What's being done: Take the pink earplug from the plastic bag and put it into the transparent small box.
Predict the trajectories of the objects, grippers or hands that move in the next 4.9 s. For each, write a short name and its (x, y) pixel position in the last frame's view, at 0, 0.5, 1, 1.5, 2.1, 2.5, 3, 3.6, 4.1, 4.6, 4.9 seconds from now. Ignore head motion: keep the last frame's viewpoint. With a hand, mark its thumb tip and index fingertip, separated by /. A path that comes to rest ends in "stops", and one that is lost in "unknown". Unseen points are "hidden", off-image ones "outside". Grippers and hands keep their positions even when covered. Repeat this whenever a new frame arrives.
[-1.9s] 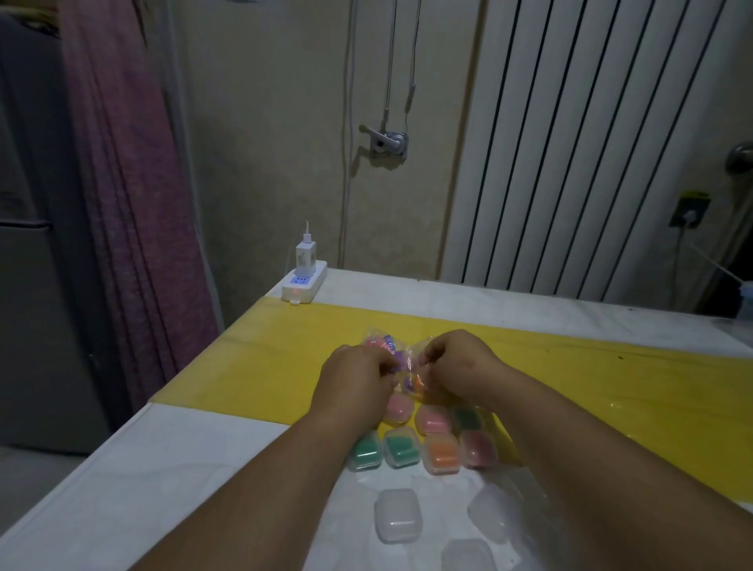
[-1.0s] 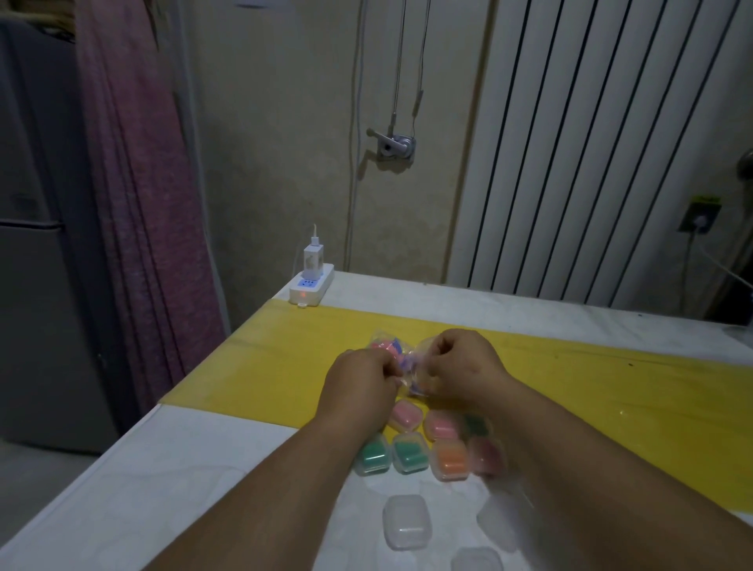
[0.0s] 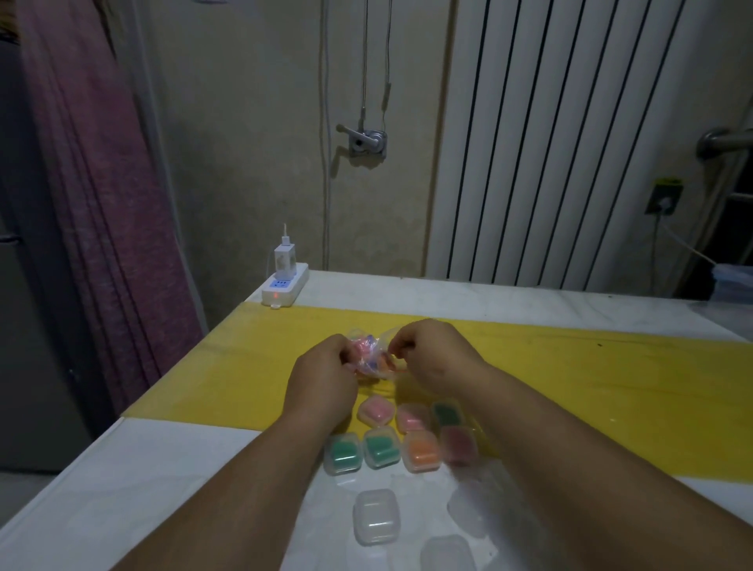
clear plastic bag of earplugs: (371, 356) (365, 355) (370, 358) (386, 375) stops
pink earplugs: hidden hidden hidden (443, 370) (468, 381) (453, 382) (450, 385) (483, 379) (475, 381) hidden hidden
small transparent box: (469, 510) (469, 510) (469, 510) (469, 510) (469, 510) (469, 510) (469, 510) (472, 493) (450, 382) (446, 379) (441, 384)
left hand: (344, 360)/(355, 358) (349, 364)/(357, 363) (350, 363)/(361, 363) (427, 360)/(445, 348) (443, 363)/(425, 364) (441, 369)/(437, 371) (442, 368)/(446, 372) (478, 494)/(488, 464) (439, 404)/(453, 370) (429, 398)/(449, 347) (451, 389)/(460, 359)
right hand: (404, 354)/(389, 354) (378, 370)/(384, 369) (430, 355)/(400, 356) (471, 390)/(443, 375) (474, 384)/(468, 371) (456, 389)/(465, 367) (452, 379)/(455, 375) (480, 368)/(478, 370) (479, 381)/(472, 375) (465, 391)/(460, 407) (446, 388)/(448, 383)

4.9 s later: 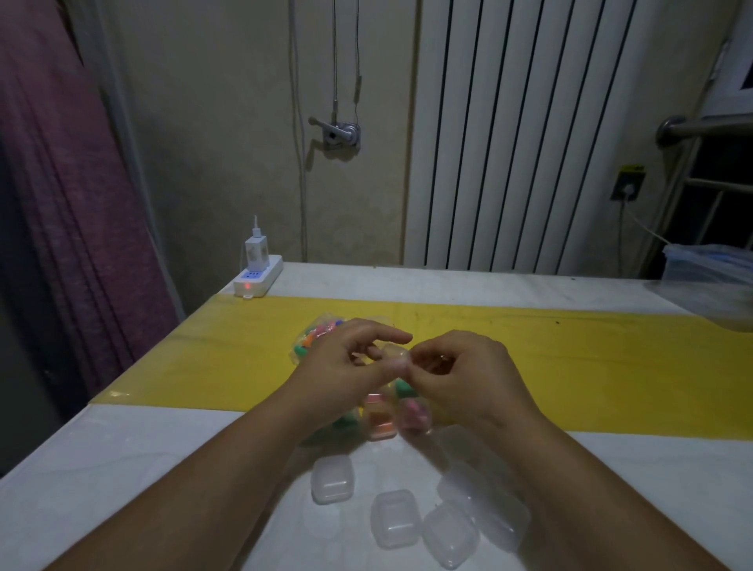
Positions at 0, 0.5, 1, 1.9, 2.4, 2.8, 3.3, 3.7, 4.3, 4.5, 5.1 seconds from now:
pink earplugs: hidden hidden hidden (430, 337) (397, 352) (398, 349) (399, 353) (409, 348) (404, 351) (401, 350) (408, 429)
small transparent box: (395, 358) (393, 346) (393, 352) (384, 356) (383, 354) (381, 353) (383, 354) (392, 347) (402, 349) (399, 349) (408, 428)
left hand: (403, 361)/(411, 333) (398, 355)/(392, 335) (401, 356)/(394, 337) (397, 369)/(399, 335) (402, 369)/(402, 334) (402, 366)/(398, 331) (400, 371)/(400, 329) (377, 314)/(391, 321) (391, 345)/(402, 325) (387, 343)/(392, 320) (355, 329)/(366, 320)
right hand: (399, 361)/(403, 357) (404, 346)/(405, 375) (404, 354)/(403, 377) (438, 331)/(428, 324) (399, 346)/(406, 343) (399, 340)/(400, 342) (396, 343)/(410, 338) (409, 339)/(418, 333) (420, 327)/(410, 332) (426, 318)/(403, 337) (410, 424)/(407, 427)

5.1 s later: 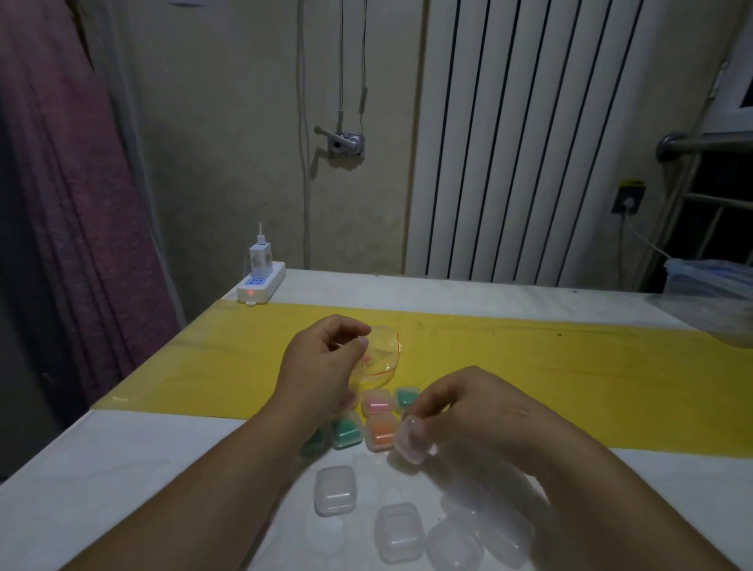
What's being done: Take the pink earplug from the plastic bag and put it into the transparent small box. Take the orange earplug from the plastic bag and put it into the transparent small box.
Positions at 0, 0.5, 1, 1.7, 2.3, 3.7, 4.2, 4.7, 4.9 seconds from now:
clear plastic bag of earplugs: (369, 357) (354, 354) (336, 350) (327, 345) (318, 342) (332, 352) stops
pink earplugs: (412, 440) (402, 457) stops
small transparent box: (412, 439) (402, 456) stops
orange earplug: hidden hidden hidden hidden hidden (435, 374) (442, 362) (418, 364) (417, 363)
orange earplug: hidden hidden hidden hidden hidden (413, 379) (396, 368) (412, 374) (413, 375)
left hand: (360, 338)/(371, 330) (307, 347)/(332, 320) (310, 356)/(320, 344) (316, 349)/(318, 349) (309, 344)/(316, 345) (405, 378)/(401, 372) (403, 378)/(396, 363) (404, 383)/(399, 363) (405, 383)/(400, 362)
right hand: (414, 435)/(411, 439) (404, 410)/(409, 421) (380, 347)/(376, 359) (343, 357)/(341, 354) (320, 355)/(328, 361) (420, 384)/(437, 363) (435, 374)/(443, 351) (424, 370)/(424, 366) (425, 368)/(422, 364)

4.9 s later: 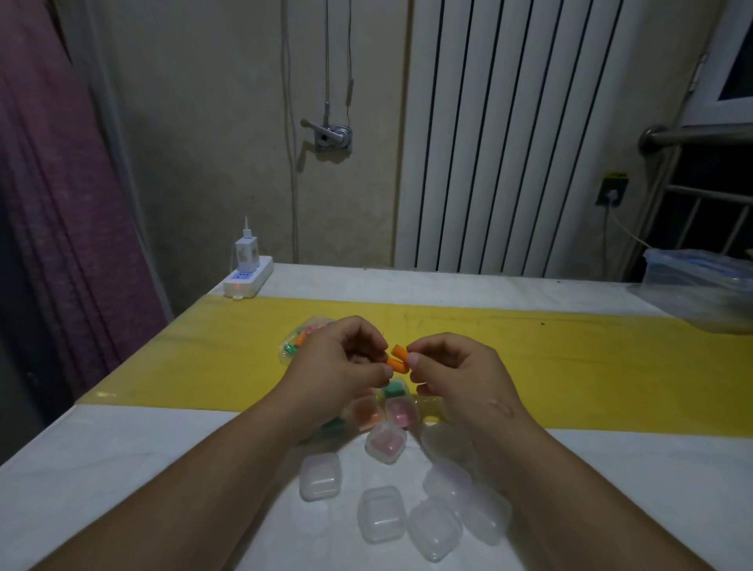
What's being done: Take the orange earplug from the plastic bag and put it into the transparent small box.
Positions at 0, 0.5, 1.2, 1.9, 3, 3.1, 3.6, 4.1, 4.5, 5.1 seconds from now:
orange earplug: (400, 352) (436, 341) (430, 345) hidden (400, 380) (400, 380) (401, 371) (405, 346) (390, 347) (395, 351)
orange earplug: (397, 364) (430, 348) (430, 354) hidden (397, 388) (397, 388) (403, 380) (403, 356) (389, 357) (393, 362)
small transparent box: (441, 444) (441, 444) (411, 386) (394, 366) (390, 358) (390, 357) (382, 359) stops
left hand: (388, 372)/(384, 352) (420, 379)/(412, 382) (410, 398)/(417, 373) (388, 385)/(398, 332) (401, 370)/(387, 350) (399, 371)/(386, 349) (365, 355)/(388, 339) (391, 373)/(390, 338) (391, 370)/(387, 336) (393, 376)/(392, 340)
right hand: (408, 356)/(405, 353) (439, 349)/(442, 346) (441, 354)/(433, 346) (402, 376)/(403, 380) (398, 362)/(388, 383) (397, 362)/(389, 386) (402, 367)/(395, 371) (408, 347)/(412, 340) (394, 351)/(396, 355) (399, 348)/(412, 336)

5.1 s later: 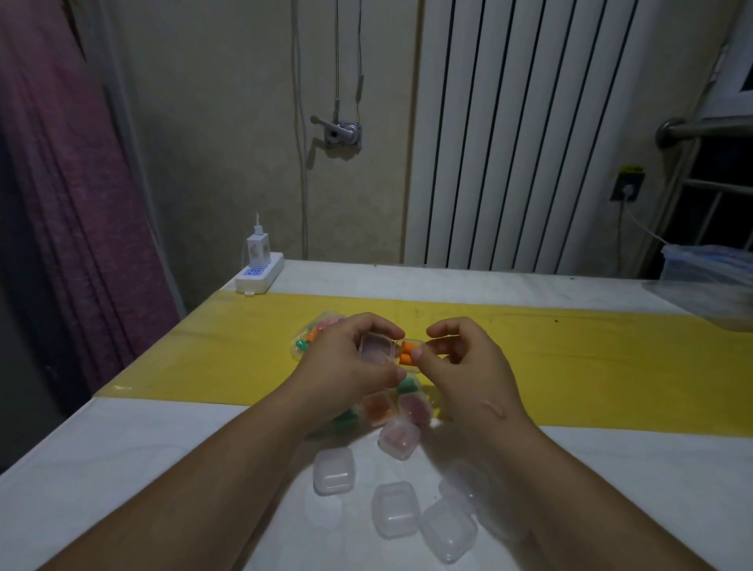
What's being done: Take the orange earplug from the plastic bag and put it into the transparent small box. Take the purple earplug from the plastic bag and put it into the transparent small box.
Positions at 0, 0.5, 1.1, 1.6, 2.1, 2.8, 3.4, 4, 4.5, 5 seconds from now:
clear plastic bag of earplugs: (315, 333) (315, 333) (315, 333) (315, 333) (345, 337) (322, 327) (320, 326) (321, 330) (319, 327) (327, 328)
orange earplug: (408, 347) (418, 350) (418, 343) (429, 421) (418, 419) stops
orange earplug: (406, 358) (418, 358) (417, 352) (426, 429) (415, 427) stops
small transparent box: (391, 351) (413, 347) (418, 347) (427, 425) (416, 422) stops
left hand: (406, 372)/(405, 335) (394, 351)/(410, 330) (389, 332)/(396, 315) (338, 329)/(360, 306) (318, 328)/(339, 306) (330, 341)/(340, 320) (324, 346)/(339, 320) (325, 339)/(336, 322) stops
right hand: (412, 344)/(425, 331) (415, 342)/(423, 339) (418, 343)/(423, 339) (428, 416)/(437, 403) (404, 347)/(392, 347) (343, 351)/(350, 350) (348, 349)/(351, 340) (367, 351)/(352, 354) (343, 353)/(342, 361) (363, 357)/(354, 359)

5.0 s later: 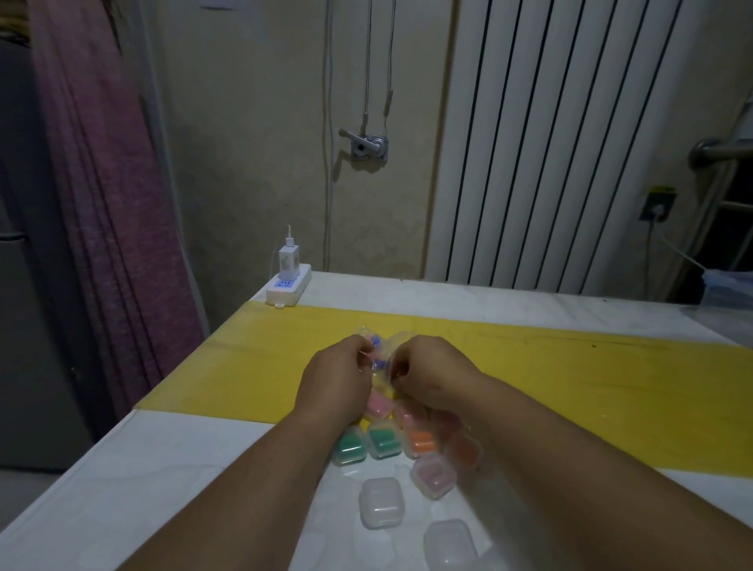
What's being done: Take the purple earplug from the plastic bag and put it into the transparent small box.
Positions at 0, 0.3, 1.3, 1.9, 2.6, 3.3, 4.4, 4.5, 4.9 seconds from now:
clear plastic bag of earplugs: (379, 352) (378, 349) (417, 378) stops
purple earplug: hidden hidden (477, 369) (459, 383) (468, 380) (489, 395) (468, 404) stops
purple earplug: hidden hidden (448, 381) (456, 394) (466, 390) (486, 402) (471, 413) stops
small transparent box: (381, 502) (381, 502) (381, 502) (381, 502) (381, 505) (468, 398) (453, 377) stops
left hand: (363, 356)/(371, 340) (362, 358)/(371, 342) (438, 370)/(445, 367) (447, 390)/(457, 371) (411, 513)/(403, 446) (470, 424)/(465, 385) (456, 393)/(460, 359) stops
right hand: (400, 378)/(390, 379) (400, 361)/(395, 357) (484, 375)/(485, 369) (468, 384)/(466, 382) (476, 386)/(477, 382) (498, 393)/(480, 394) (467, 391)/(460, 402) (465, 393)/(460, 401) (464, 395)/(458, 408)

